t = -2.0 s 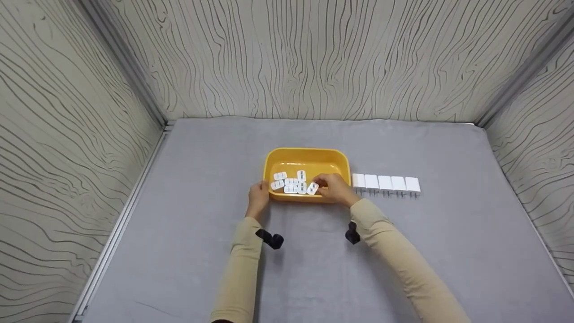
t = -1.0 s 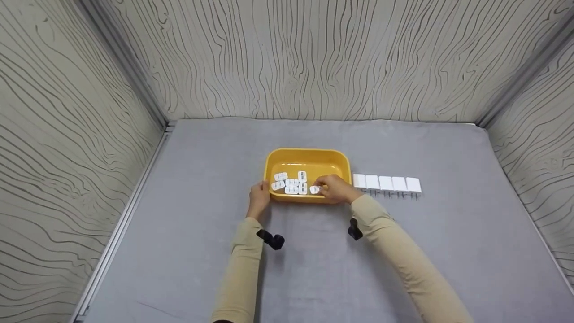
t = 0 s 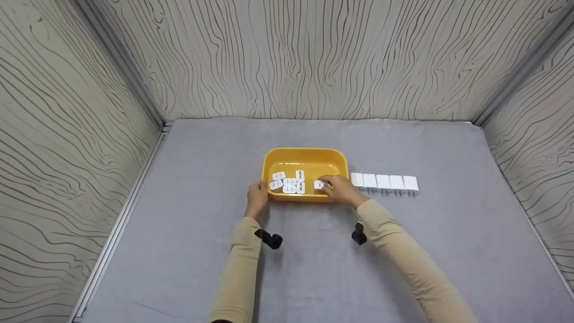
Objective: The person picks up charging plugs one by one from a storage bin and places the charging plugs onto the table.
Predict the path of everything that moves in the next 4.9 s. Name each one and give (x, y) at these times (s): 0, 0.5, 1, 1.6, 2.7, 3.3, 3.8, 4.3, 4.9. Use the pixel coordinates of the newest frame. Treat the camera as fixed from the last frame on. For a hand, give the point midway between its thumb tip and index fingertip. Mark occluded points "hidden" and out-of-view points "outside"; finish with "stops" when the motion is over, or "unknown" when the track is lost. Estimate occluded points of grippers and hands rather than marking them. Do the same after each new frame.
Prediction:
white charging plug: (319, 185) (322, 186) (324, 189) (324, 190) (341, 194) (350, 198) (356, 201) stops
right hand: (327, 191) (329, 193) (332, 196) (334, 199) (353, 206) (362, 211) stops

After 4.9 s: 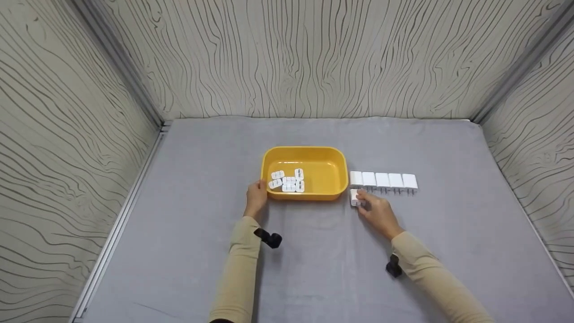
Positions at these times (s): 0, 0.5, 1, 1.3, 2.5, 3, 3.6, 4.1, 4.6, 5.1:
right hand: (366, 207) (365, 213) (363, 212) (359, 213) (344, 220) (333, 217) (325, 209) (318, 198) (312, 193) (307, 196)

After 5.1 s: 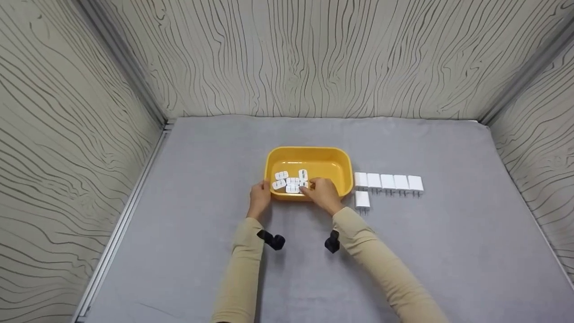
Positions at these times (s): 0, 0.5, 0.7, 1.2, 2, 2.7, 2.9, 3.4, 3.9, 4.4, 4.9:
white charging plug: (304, 186) (304, 187) (305, 186) (305, 186) (306, 184) (319, 183) (322, 182) (326, 186) (332, 188) (338, 195) (345, 201)
right hand: (311, 197) (309, 199) (309, 199) (310, 198) (313, 194) (323, 191) (327, 190) (333, 193) (340, 195) (348, 201) (355, 207)

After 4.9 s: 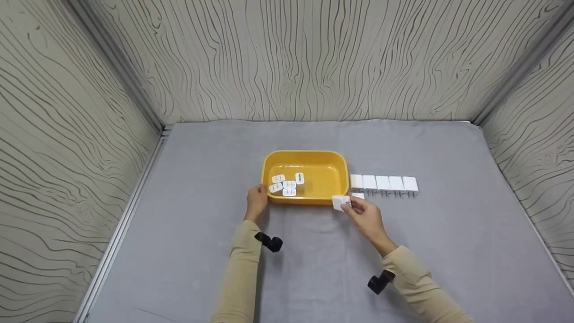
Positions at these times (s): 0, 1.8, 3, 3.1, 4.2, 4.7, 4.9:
white charging plug: (341, 203) (367, 206) (377, 204) (377, 204) (370, 201) stops
right hand: (351, 209) (377, 213) (384, 212) (384, 212) (379, 212) stops

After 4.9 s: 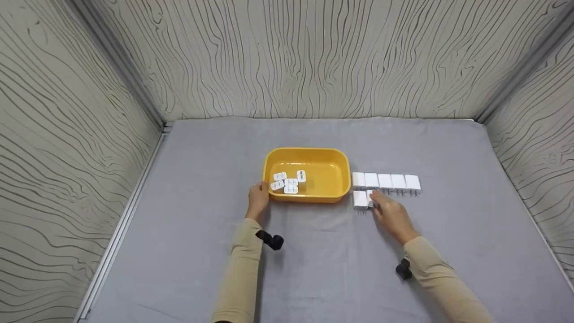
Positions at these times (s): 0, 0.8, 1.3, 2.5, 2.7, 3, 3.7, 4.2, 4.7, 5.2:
left hand: (274, 194) (274, 193) (273, 194) (272, 200) (273, 202) (274, 205) (274, 206) (275, 206) (278, 205) (279, 201)
right hand: (380, 210) (380, 212) (374, 215) (369, 223) (369, 224) (365, 226) (352, 223) (337, 216) (328, 208) (321, 201)

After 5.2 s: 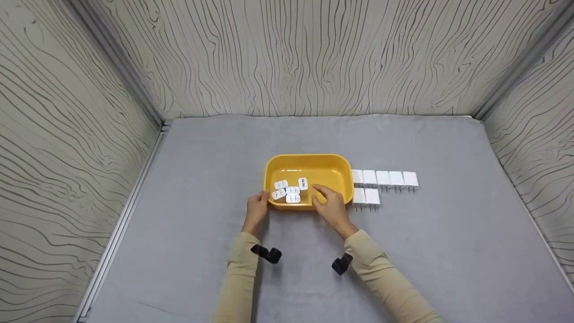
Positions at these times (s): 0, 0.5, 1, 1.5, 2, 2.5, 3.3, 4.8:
white charging plug: (303, 184) (303, 184) (303, 183) (303, 182) (305, 184) (309, 187) (310, 191) (318, 192)
right hand: (319, 198) (315, 193) (310, 191) (307, 195) (309, 194) (315, 199) (314, 201) (325, 200)

